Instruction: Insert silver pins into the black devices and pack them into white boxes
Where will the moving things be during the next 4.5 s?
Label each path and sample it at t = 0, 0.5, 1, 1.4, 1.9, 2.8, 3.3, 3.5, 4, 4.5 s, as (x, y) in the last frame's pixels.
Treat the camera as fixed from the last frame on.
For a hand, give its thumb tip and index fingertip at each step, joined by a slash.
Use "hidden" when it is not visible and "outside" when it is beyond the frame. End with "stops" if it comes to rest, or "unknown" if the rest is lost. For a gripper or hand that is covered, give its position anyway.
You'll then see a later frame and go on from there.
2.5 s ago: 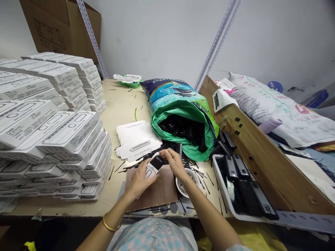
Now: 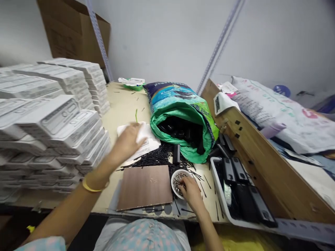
white printed product box: (142, 142) (142, 142) (142, 142) (142, 142) (142, 142) (136, 141) (140, 160) (136, 178) (143, 182) (143, 188)
black rectangular device: (176, 153) (165, 159) (154, 164) (151, 166) (151, 174) (151, 173) (146, 175) stops
right hand: (181, 184)/(181, 184) (185, 177)/(184, 177) (167, 172)/(166, 171) (167, 173)/(164, 174) (174, 177)/(172, 177) (151, 150)/(154, 149) (158, 149)/(161, 150) (157, 153)/(162, 154) (153, 158)/(155, 154) (154, 157)/(153, 159)

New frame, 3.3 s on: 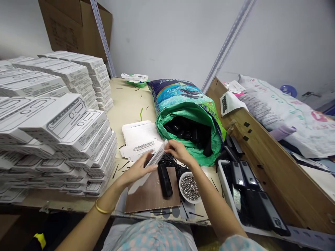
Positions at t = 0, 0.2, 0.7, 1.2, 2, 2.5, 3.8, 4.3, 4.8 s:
white printed product box: (150, 164) (148, 184) (153, 187) (153, 194) (166, 184) (143, 168) (154, 172) (156, 171) (155, 178)
black rectangular device: (165, 181) (165, 181) (165, 181) (165, 181) (166, 175) (167, 172) hidden hidden hidden
left hand: (158, 167)/(156, 157) (154, 168)/(164, 175) (160, 169)/(154, 159) (160, 170)/(149, 158) (163, 193)/(166, 174) (142, 176)/(140, 161) (157, 177)/(152, 160) (158, 178)/(158, 162) (160, 176)/(151, 158)
right hand: (166, 151)/(169, 152) (167, 156)/(170, 156) (162, 161)/(162, 155) (162, 159)/(161, 161) (170, 160)/(169, 164) (168, 180)/(167, 166) (172, 154)/(173, 156) (164, 163)/(166, 158) (160, 167)/(157, 164)

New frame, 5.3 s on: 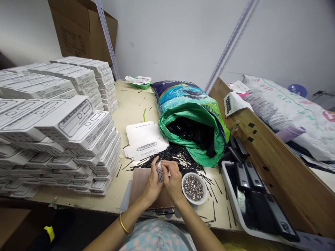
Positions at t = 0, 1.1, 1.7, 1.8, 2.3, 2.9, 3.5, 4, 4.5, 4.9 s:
white printed product box: (65, 117) (68, 113) (70, 114) (71, 113) (58, 119) stops
white printed product box: (160, 174) (159, 179) (158, 181) (158, 181) (158, 170) (80, 119) (81, 123) stops
left hand: (166, 178)/(158, 159) (80, 124)/(69, 108) (81, 120)/(76, 112) (77, 117)/(73, 112) (141, 159)/(140, 136) (87, 123)/(83, 117) (144, 142)/(142, 130) (157, 153)/(152, 141) (150, 133)/(145, 126) (152, 118)/(147, 114)
right hand: (166, 167)/(161, 166) (164, 164)/(165, 158) (163, 165)/(164, 160) (163, 166)/(164, 160) (167, 157)/(169, 152) (174, 159)/(174, 153) (175, 167)/(173, 166) (194, 172)/(192, 172) (196, 175)/(194, 175) (201, 158)/(201, 156)

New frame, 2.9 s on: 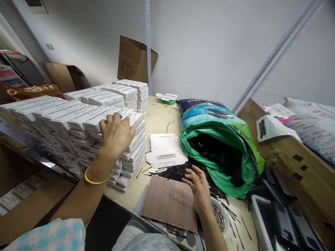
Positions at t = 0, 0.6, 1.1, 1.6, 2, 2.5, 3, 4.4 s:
green and blue woven sack: (218, 139) (218, 139) (218, 139) (218, 139) (218, 139) (218, 129) (220, 127) (210, 140)
left hand: (132, 125)/(129, 120) (169, 148)/(168, 137) (175, 164)/(172, 150) (171, 142)/(167, 135) (175, 129)/(171, 125) (198, 126)/(197, 127) (201, 139)/(198, 136) (146, 223)/(150, 220)
right hand: (194, 171)/(194, 166) (194, 180)/(192, 179) (214, 194)/(212, 193) (217, 198)/(214, 198) (223, 180)/(224, 178) (201, 166)/(201, 161) (213, 171)/(211, 166) (185, 173)/(182, 169)

